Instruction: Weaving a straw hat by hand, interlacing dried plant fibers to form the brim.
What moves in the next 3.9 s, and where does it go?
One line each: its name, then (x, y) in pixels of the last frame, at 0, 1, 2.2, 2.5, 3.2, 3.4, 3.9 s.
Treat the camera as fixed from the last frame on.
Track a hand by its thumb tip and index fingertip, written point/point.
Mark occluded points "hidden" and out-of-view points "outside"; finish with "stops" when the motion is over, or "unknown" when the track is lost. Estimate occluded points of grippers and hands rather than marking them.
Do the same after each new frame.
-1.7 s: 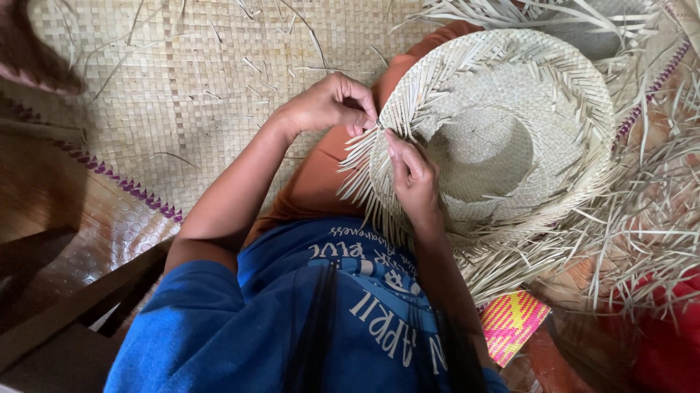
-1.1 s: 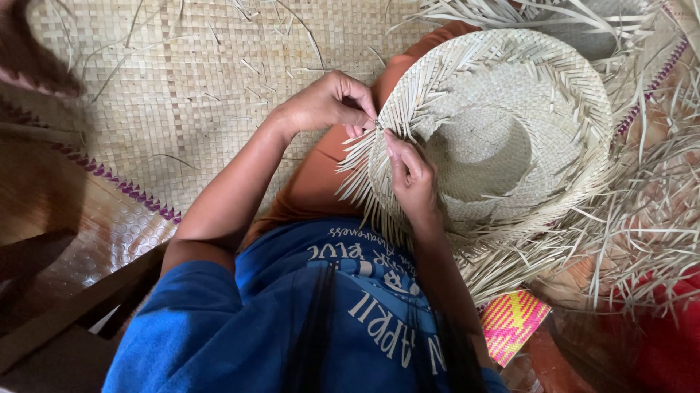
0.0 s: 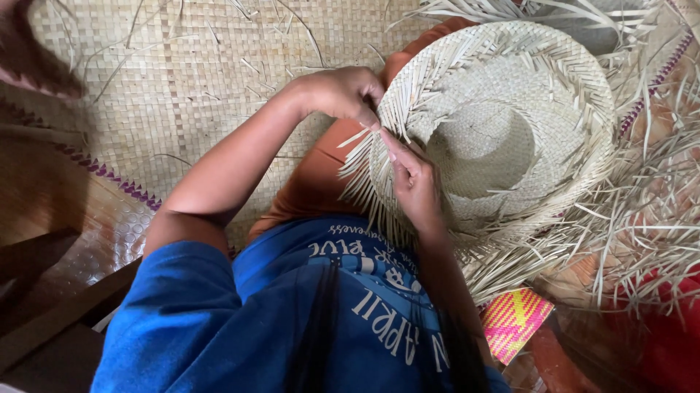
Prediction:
right hand: (396, 164)/(385, 129) (415, 180)/(400, 146) (406, 158)/(380, 133) (400, 155)/(382, 129) (409, 160)/(383, 124) (411, 152)/(378, 126) (400, 159)/(380, 128)

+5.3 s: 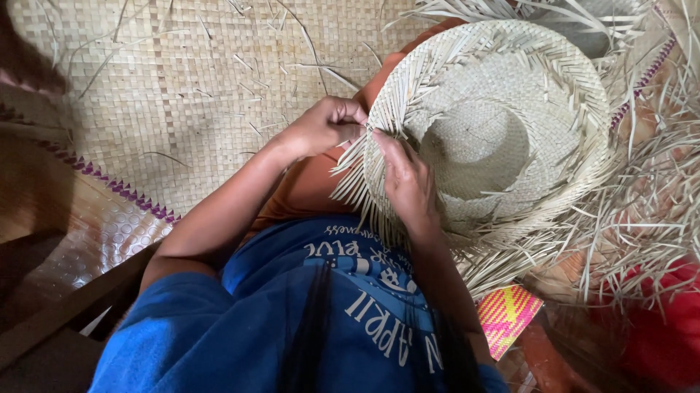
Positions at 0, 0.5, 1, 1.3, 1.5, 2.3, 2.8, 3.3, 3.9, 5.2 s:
woven straw hat with a wide brim: (487, 131) (487, 136) (486, 137) (485, 137) (483, 137) (489, 141) (488, 159) (479, 149) (471, 146) (484, 127)
left hand: (360, 133)/(366, 130) (354, 132)/(366, 126) (364, 132)/(365, 124) (366, 134)/(368, 128) (368, 137)/(371, 134) (372, 130)/(383, 126) (380, 145)/(382, 133) (379, 144)/(369, 139) (368, 132)/(359, 131) (370, 126)/(367, 122)
right hand: (391, 151)/(375, 134) (386, 151)/(379, 138) (387, 151)/(381, 138) (385, 153)/(381, 141) (386, 153)/(382, 141) (389, 154)/(384, 143) (393, 161)/(389, 150) (389, 163)/(381, 151) (397, 165)/(379, 137) (394, 174)/(377, 143)

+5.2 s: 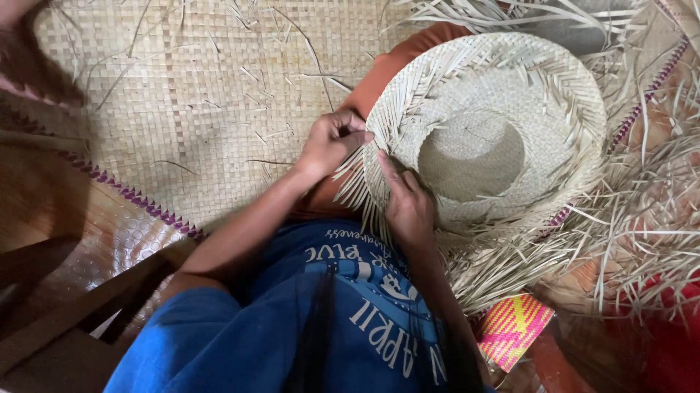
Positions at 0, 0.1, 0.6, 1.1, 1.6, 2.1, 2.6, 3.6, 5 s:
right hand: (395, 185)/(379, 154) (395, 183)/(378, 154) (396, 184)/(379, 159) (397, 179)/(377, 141) (389, 163)/(367, 144) (382, 163)/(368, 143) (375, 162)/(367, 138) (386, 160)/(371, 138) (384, 160)/(372, 132)

